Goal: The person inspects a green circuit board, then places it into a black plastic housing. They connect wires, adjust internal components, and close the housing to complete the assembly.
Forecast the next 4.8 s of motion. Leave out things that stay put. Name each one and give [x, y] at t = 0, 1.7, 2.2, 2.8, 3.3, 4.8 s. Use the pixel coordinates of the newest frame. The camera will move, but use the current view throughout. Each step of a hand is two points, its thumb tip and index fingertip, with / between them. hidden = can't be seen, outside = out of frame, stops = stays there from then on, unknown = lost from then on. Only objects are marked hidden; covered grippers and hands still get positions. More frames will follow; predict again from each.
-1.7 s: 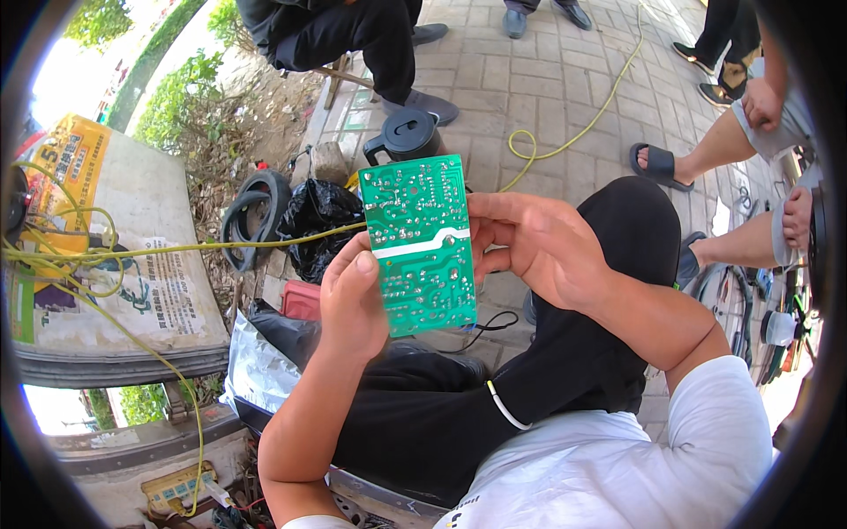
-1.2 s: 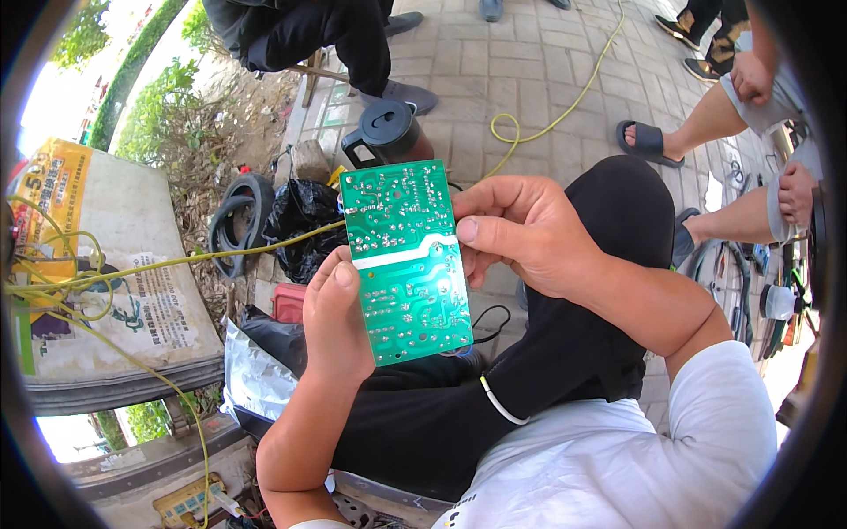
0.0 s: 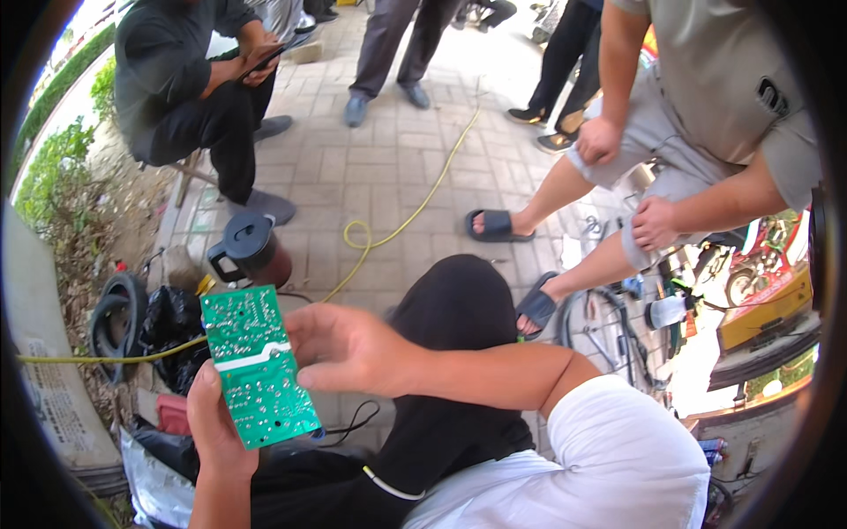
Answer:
green circuit board with attached cables: [259, 366] [270, 367] [264, 379] [271, 388] [281, 386] [288, 376]
left hand: [197, 365]/[237, 348] [233, 376]/[256, 357] [231, 394]/[247, 371] [235, 402]/[247, 381] [248, 404]/[251, 380] [266, 401]/[255, 370]
right hand: [303, 384]/[273, 330] [300, 342]/[289, 339] [299, 353]/[285, 350] [296, 346]/[299, 358] [294, 343]/[305, 351] [284, 369]/[292, 336]

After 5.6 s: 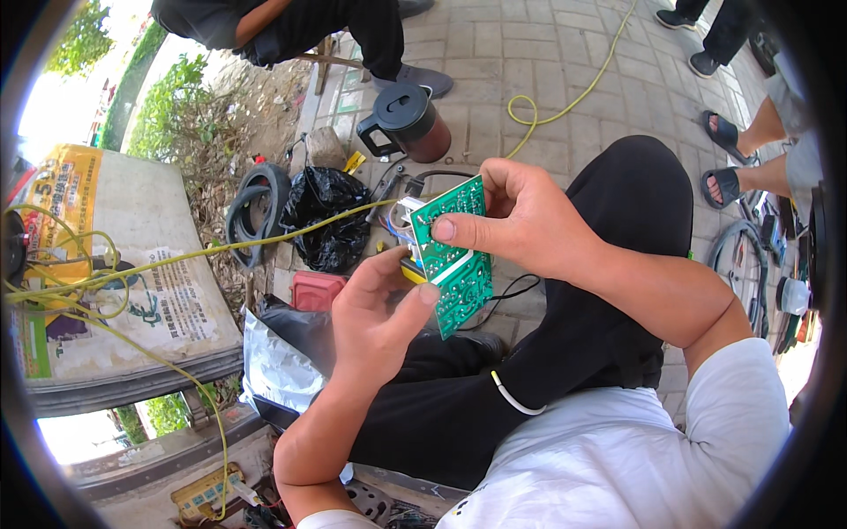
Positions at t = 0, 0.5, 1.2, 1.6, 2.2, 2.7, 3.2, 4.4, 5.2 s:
green circuit board with attached cables: [447, 254] [448, 255] [446, 259] [445, 268] [440, 258] [420, 246] [410, 239] [345, 218] [351, 211]
left hand: [431, 288]/[410, 246] [435, 290]/[412, 248] [423, 285]/[410, 244] [410, 285]/[411, 249] [395, 267]/[413, 246] [377, 259]/[397, 233] [365, 252]/[385, 229] [277, 244]/[316, 209] [282, 237]/[321, 207]
right hand: [438, 232]/[477, 222] [437, 232]/[480, 220] [442, 215]/[483, 221] [455, 184]/[487, 222] [445, 208]/[484, 220] [447, 223]/[474, 237] [447, 246]/[476, 262] [449, 202]/[455, 235] [450, 193]/[454, 220]

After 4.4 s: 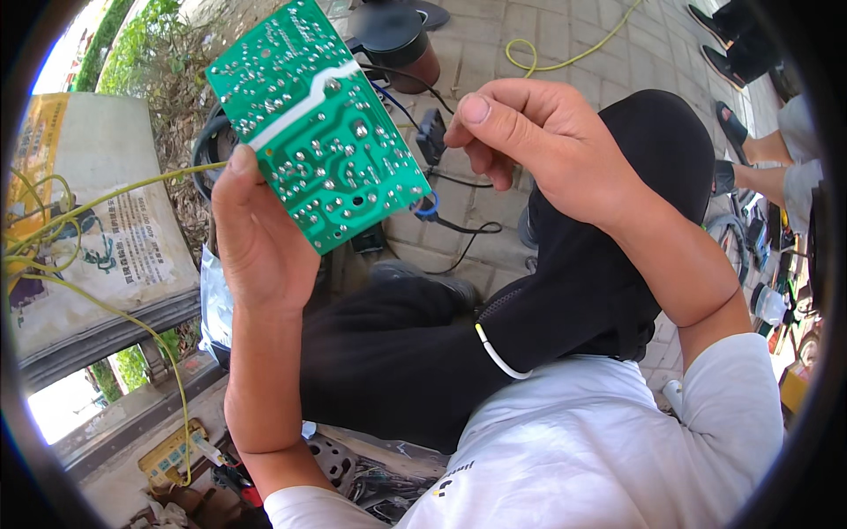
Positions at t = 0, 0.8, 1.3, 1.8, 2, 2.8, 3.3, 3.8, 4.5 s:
green circuit board with attached cables: [315, 123] [323, 119] [341, 131] [341, 135] [342, 135] [350, 135] [357, 135] [353, 138] [374, 146]
left hand: [226, 154]/[280, 112] [234, 148]/[287, 113] [272, 155]/[317, 126] [266, 168]/[310, 127] [278, 170]/[313, 130] [284, 161]/[319, 131] [288, 167]/[325, 128] [287, 169]/[318, 131] [302, 160]/[340, 131]
right hand: [456, 102]/[454, 151] [456, 95]/[453, 134] [455, 215]/[444, 199] [446, 226]/[450, 207] [445, 228]/[451, 206] unknown

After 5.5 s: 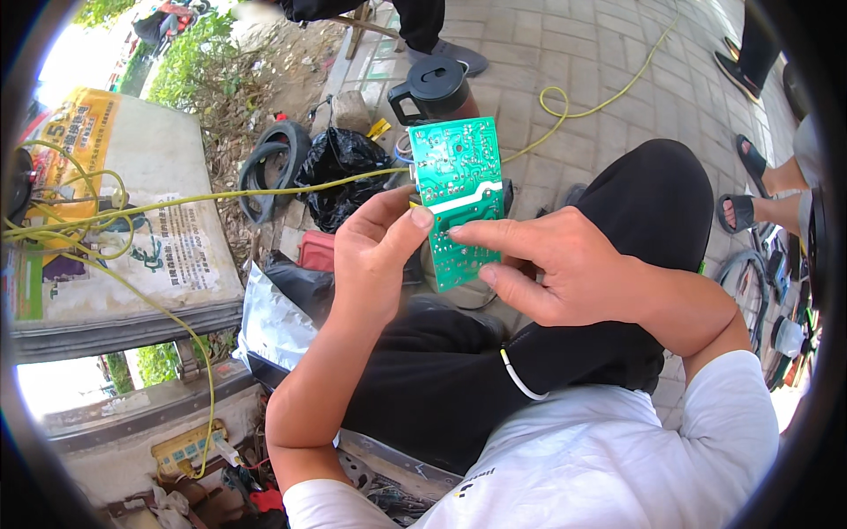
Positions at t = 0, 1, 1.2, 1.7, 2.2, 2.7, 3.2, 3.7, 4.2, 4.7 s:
green circuit board with attached cables: [458, 202] [443, 207] [449, 207] [443, 209] [456, 205] [454, 199] [449, 200] [429, 195] [420, 192] [428, 192]
left hand: [422, 210]/[424, 187] [415, 221]/[416, 200] [417, 219]/[420, 202] [412, 220]/[415, 199] [416, 211]/[423, 193] [411, 202]/[427, 187] [404, 205]/[421, 185] [376, 201]/[401, 181] [366, 202]/[395, 181] [376, 200]/[400, 178]
right hand: [495, 274]/[459, 234] [460, 286]/[436, 247] [457, 285]/[428, 245] [461, 292]/[438, 250] [474, 305]/[449, 263] [486, 319]/[456, 278] [490, 316]/[452, 274] [500, 295]/[479, 268] [502, 290]/[489, 256] [499, 305]/[468, 261]

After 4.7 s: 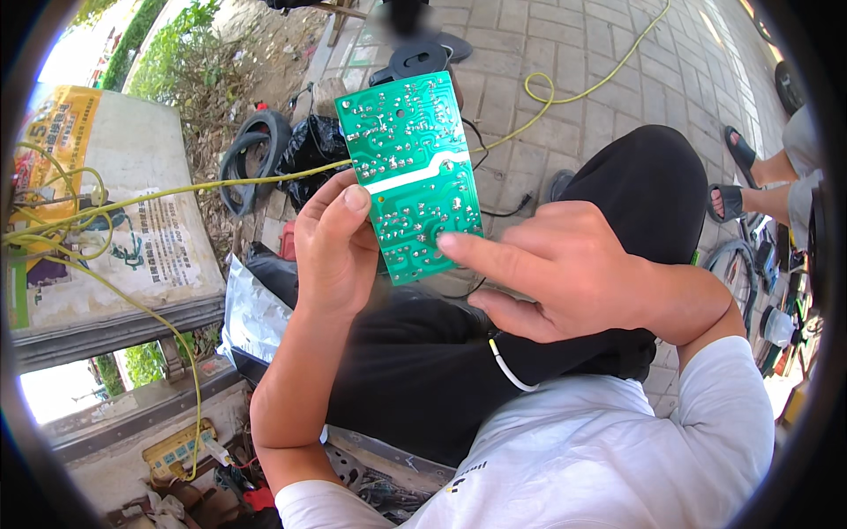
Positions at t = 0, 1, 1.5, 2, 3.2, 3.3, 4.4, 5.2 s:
green circuit board with attached cables: [410, 176] [418, 191] [436, 203] [433, 181] [522, 179] [520, 180] [479, 167] [426, 169]
left hand: [355, 185]/[381, 162] [365, 209]/[387, 173] [386, 221]/[400, 179] [413, 217]/[383, 168] [425, 221]/[409, 187] [417, 211]/[399, 175] [464, 236]/[428, 169] [446, 224]/[420, 187]
right hand: [489, 294]/[454, 248] [503, 254]/[478, 167] [497, 262]/[474, 188] [489, 219]/[482, 132] [592, 106]/[456, 193] [589, 106]/[456, 196] [551, 106]/[446, 150] [466, 197]/[473, 141]

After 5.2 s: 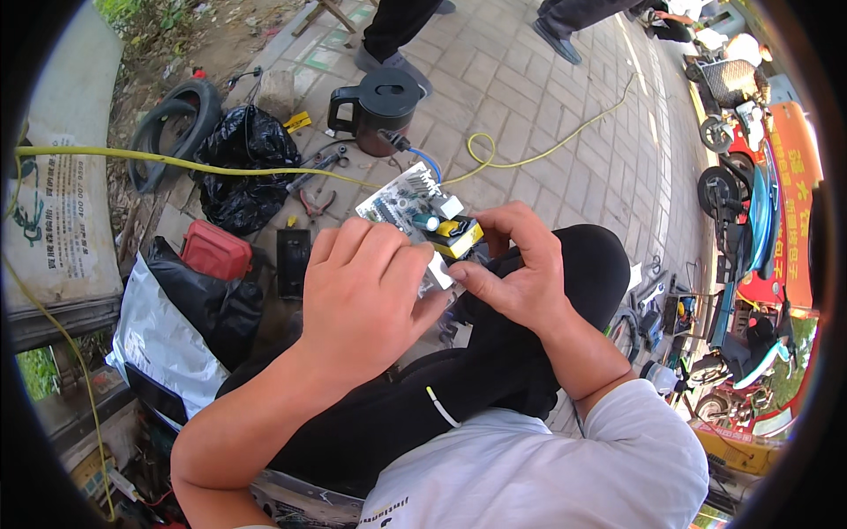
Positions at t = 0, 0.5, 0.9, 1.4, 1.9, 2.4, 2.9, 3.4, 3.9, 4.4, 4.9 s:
green circuit board with attached cables: [421, 234] [415, 238] [419, 245] [417, 246] [440, 229] [511, 228] [489, 219] [462, 258] [417, 279] [252, 288] [340, 249]
black plastic housing half: hidden hidden hidden hidden hidden hidden hidden hidden hidden [496, 265] [616, 200]
left hand: [427, 292]/[424, 258] [429, 294]/[423, 266] [419, 293]/[411, 267] [428, 292]/[426, 259] [320, 204]/[317, 201] [300, 271]/[300, 273] [391, 273]/[392, 247] [448, 325]/[430, 287] [405, 319]/[400, 285] [244, 320]/[213, 278] [309, 288]/[292, 241]
right hand: [451, 270]/[472, 220] [451, 268]/[462, 227] [438, 270]/[447, 230] [449, 265]/[459, 222] [484, 259]/[496, 215] [542, 254]/[551, 208] [530, 251]/[538, 212] [488, 284]/[505, 239] [630, 232]/[628, 211] [485, 289]/[514, 271] [638, 226]/[602, 189]

